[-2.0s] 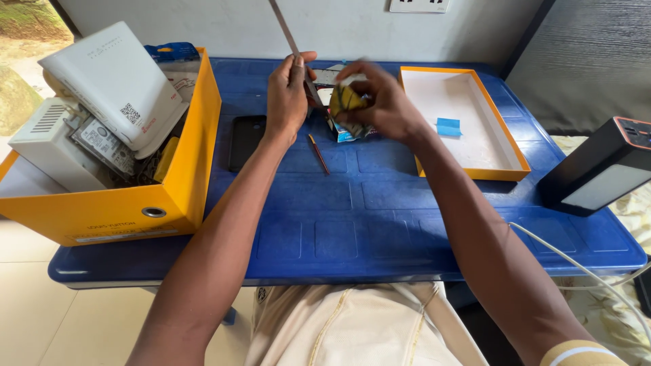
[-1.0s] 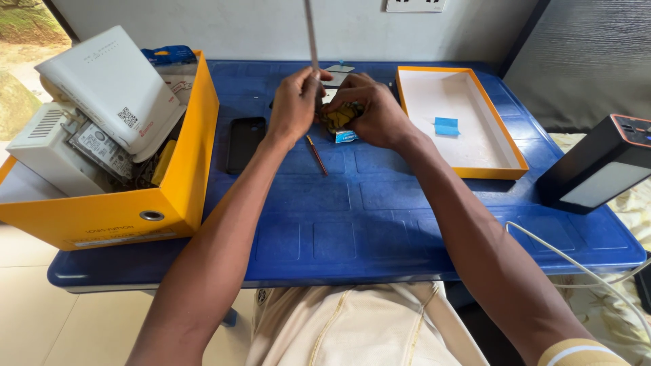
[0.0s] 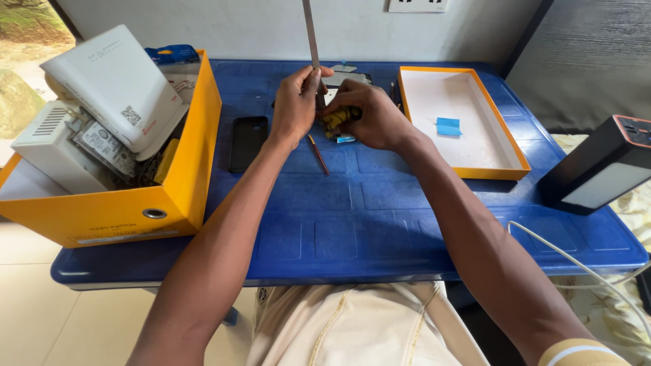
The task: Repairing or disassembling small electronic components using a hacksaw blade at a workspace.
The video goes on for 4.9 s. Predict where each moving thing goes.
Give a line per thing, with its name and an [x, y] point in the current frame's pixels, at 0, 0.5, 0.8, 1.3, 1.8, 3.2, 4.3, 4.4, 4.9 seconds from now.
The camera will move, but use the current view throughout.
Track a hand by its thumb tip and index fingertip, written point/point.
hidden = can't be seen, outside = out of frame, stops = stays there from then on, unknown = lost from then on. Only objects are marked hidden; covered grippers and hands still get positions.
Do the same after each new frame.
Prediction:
thin metal blade: [315, 59] [343, 61] [346, 59] [351, 62] [354, 64] [355, 73] [353, 72] [352, 73] [347, 77]
yellow and black rag: [339, 119] [354, 91] [358, 83] [358, 85] [358, 90] [371, 72] [357, 83] [368, 73] [354, 86]
left hand: [319, 72]/[331, 77] [340, 78]/[348, 71] [351, 114]/[352, 74] [340, 120]/[349, 83] [335, 125]/[352, 87] [329, 113]/[347, 81] [334, 103]/[343, 83] [332, 105]/[345, 85] [336, 101]/[342, 86]
right hand: [336, 135]/[323, 116] [339, 101]/[337, 76] [353, 96]/[345, 72] [351, 99]/[346, 77] [353, 101]/[349, 78] [356, 85]/[359, 64] [346, 95]/[348, 71] [353, 87]/[357, 65] [345, 96]/[346, 71]

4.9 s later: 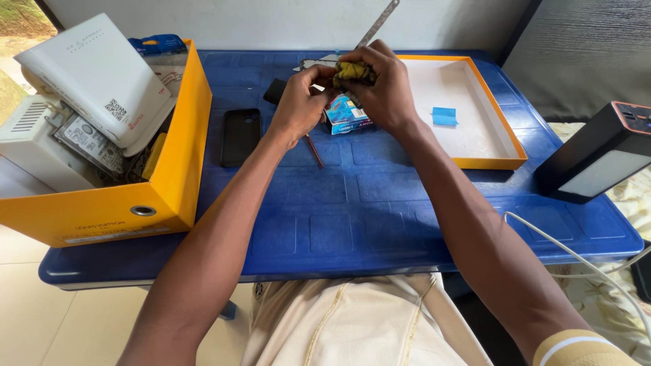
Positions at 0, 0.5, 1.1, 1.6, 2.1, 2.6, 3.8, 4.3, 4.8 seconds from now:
thin metal blade: [346, 65] [336, 84] [342, 82] [345, 86] [338, 88] [337, 88] [335, 89] [330, 91] [330, 88]
yellow and black rag: [353, 74] [356, 73] [376, 55] [397, 43] [371, 59] [366, 64] [388, 55] [376, 61] [356, 75]
left hand: [335, 90]/[341, 75] [337, 94]/[343, 80] [348, 92]/[350, 80] [345, 96]/[350, 77] [338, 95]/[347, 75] [337, 97]/[348, 78] [341, 102]/[345, 78] [339, 100]/[343, 72] [336, 95]/[341, 73]
right hand: [344, 85]/[345, 59] [348, 79]/[350, 58] [365, 63]/[370, 44] [383, 51]/[387, 34] [360, 69]/[363, 48] [361, 69]/[362, 50] [383, 64]/[380, 48] [373, 74]/[364, 56] [353, 83]/[348, 59]

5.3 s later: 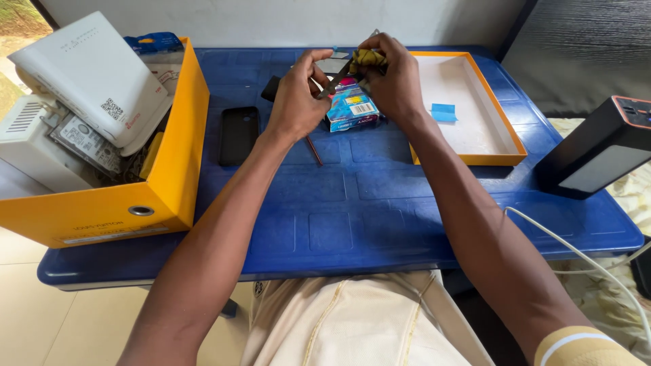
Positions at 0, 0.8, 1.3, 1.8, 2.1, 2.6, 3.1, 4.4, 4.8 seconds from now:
thin metal blade: [328, 89] [335, 88] [337, 91] [332, 90] [335, 94] [321, 92] [321, 91] [331, 84] [343, 86]
yellow and black rag: [368, 60] [369, 56] [385, 48] [366, 61] [398, 43] [343, 81] [342, 84] [354, 70] [385, 55]
left hand: [331, 99]/[330, 54] [337, 94]/[343, 81] [333, 97]/[342, 87] [328, 97]/[338, 86] [331, 102]/[343, 92] [324, 97]/[327, 79] [327, 100]/[325, 60] [329, 95]/[340, 70] [341, 93]/[349, 73]
right hand: [365, 72]/[363, 48] [366, 67]/[365, 44] [382, 62]/[375, 40] [369, 72]/[357, 52] [393, 51]/[392, 33] [344, 95]/[335, 70] [349, 92]/[338, 68] [359, 82]/[348, 56] [383, 67]/[373, 45]

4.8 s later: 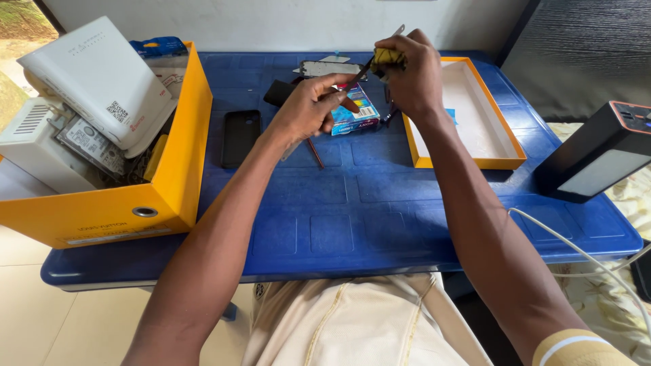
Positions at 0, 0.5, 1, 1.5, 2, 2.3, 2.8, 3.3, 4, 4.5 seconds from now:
thin metal blade: [345, 88] [337, 86] [345, 77] [352, 84] [341, 77] [354, 81] [351, 70] [354, 68] stops
yellow and black rag: [387, 58] [357, 75] [364, 70] [387, 54] [348, 84] [387, 52] [349, 87] [378, 61] [386, 53] [369, 70]
left hand: [343, 96]/[351, 76] [328, 100]/[342, 84] [338, 95]/[349, 76] [339, 103]/[351, 81] [331, 98]/[344, 99] [342, 103]/[356, 82] [335, 98]/[347, 83] [340, 91]/[348, 72] [335, 101]/[344, 86] [336, 110]/[347, 80]
right hand: [385, 70]/[375, 48] [365, 85]/[349, 62] [367, 78]/[362, 55] [386, 68]/[378, 48] [353, 89]/[342, 69] [385, 65]/[375, 45] [352, 93]/[343, 72] [381, 68]/[374, 50] [386, 62]/[382, 44] [375, 79]/[361, 60]

